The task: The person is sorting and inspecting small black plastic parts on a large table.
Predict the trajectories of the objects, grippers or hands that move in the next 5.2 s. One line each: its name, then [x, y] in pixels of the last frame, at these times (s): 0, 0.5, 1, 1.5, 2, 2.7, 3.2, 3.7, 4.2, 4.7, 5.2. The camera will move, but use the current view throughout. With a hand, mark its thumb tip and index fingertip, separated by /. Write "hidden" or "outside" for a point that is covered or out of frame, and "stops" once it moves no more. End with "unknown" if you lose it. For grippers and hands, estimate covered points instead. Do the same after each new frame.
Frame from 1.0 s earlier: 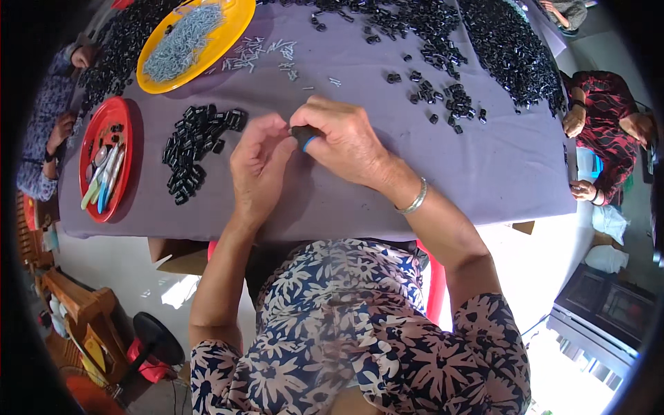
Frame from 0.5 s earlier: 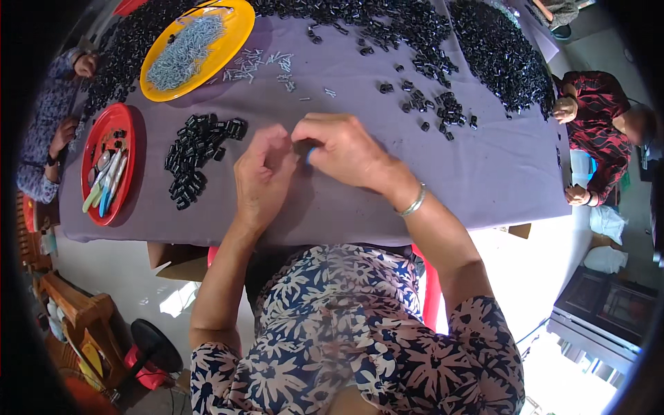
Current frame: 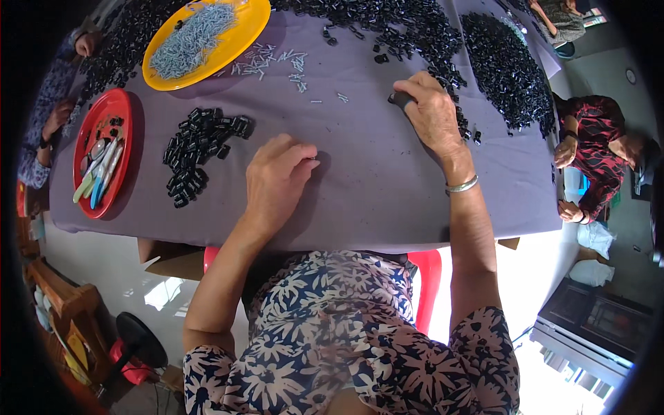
small black plastic part: hidden hidden hidden [320, 155] [317, 155] [321, 150] [325, 139] [322, 154] hidden hidden hidden
left hand: [310, 163]/[310, 153] [311, 163]/[314, 151] [315, 160]/[315, 149] [318, 161]/[316, 154] [317, 161]/[314, 153] [324, 162]/[320, 129] [324, 164]/[324, 127] [320, 172]/[323, 129] [237, 148]/[237, 139] [302, 155]/[304, 146] [316, 168]/[316, 149]
right hand: [416, 100]/[401, 86] [408, 102]/[392, 89] [385, 115]/[373, 104] [343, 153]/[323, 144] [344, 157]/[320, 150] [343, 158]/[324, 152] [330, 149]/[329, 149] [328, 158]/[315, 158] [392, 182]/[386, 173] [447, 127]/[436, 115] [411, 137]/[407, 132]

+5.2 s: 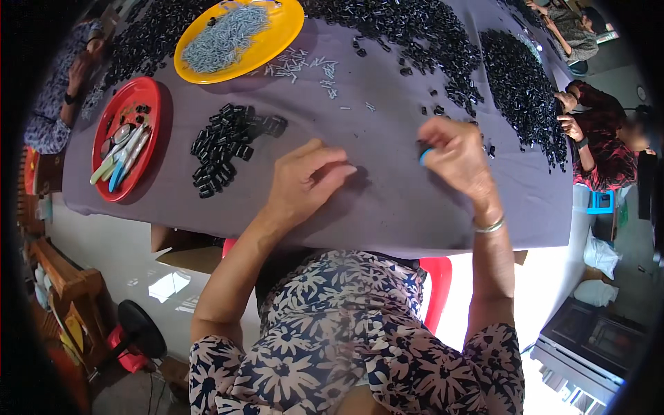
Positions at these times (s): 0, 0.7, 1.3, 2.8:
small black plastic part: [420, 143] [338, 152] [326, 155] [325, 148]
left hand: [342, 171]/[343, 153] [335, 163]/[334, 145] [326, 160]/[312, 119] [325, 153]/[323, 149]
right hand: [431, 149]/[428, 143] [351, 161]/[342, 159] [360, 161]/[328, 147] [358, 108]/[346, 102]

